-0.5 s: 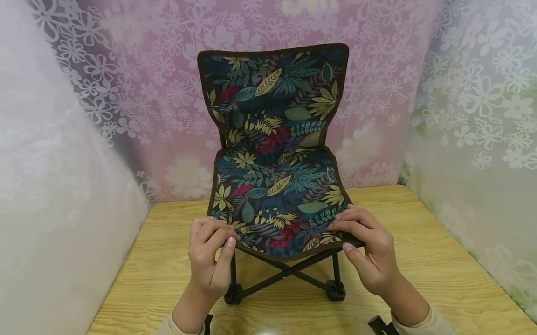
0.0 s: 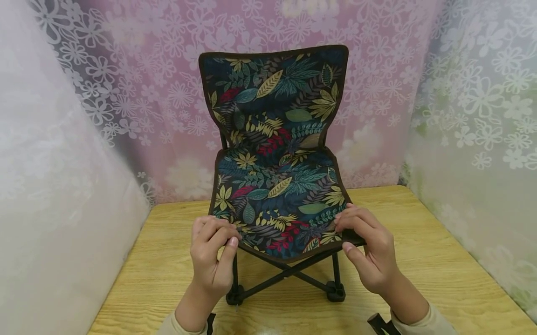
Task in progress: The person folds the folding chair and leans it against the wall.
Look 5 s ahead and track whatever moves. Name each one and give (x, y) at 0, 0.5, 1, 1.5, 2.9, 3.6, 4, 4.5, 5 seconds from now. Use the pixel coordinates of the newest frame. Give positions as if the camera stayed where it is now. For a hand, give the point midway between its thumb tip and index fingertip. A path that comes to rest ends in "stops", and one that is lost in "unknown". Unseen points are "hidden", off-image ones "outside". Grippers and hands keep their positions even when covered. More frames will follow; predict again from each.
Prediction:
left hand: (242, 238) (242, 236) (244, 233) (244, 229) (259, 219) (260, 213) (251, 216) (248, 220) (254, 224)
right hand: (347, 236) (346, 233) (343, 229) (341, 227) (333, 216) (322, 211) (324, 216) (329, 217) (336, 219)

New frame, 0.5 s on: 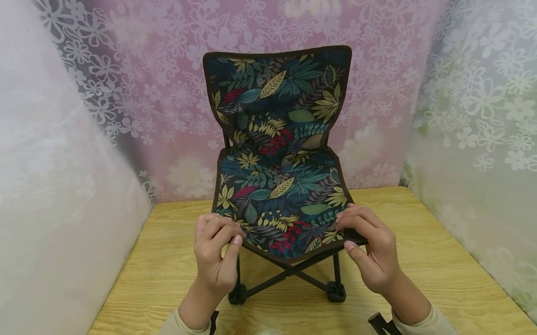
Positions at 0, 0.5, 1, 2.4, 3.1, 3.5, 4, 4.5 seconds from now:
left hand: (245, 237) (247, 233) (248, 229) (263, 220) (264, 214) (255, 217) (252, 221) (257, 224)
right hand: (349, 234) (346, 230) (344, 228) (336, 217) (326, 212) (328, 217) (332, 218) (339, 220)

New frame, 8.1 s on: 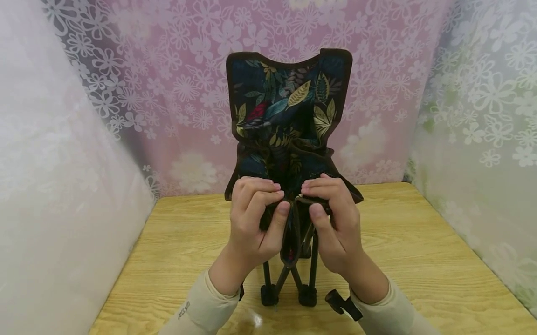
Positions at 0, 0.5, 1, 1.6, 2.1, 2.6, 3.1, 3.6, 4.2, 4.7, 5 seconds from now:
left hand: (290, 200) (282, 198) (281, 204) (280, 205) (282, 203) (284, 199) (285, 195) stops
right hand: (315, 198) (320, 203) (324, 202) (330, 204) (326, 202) (319, 198) (311, 194) stops

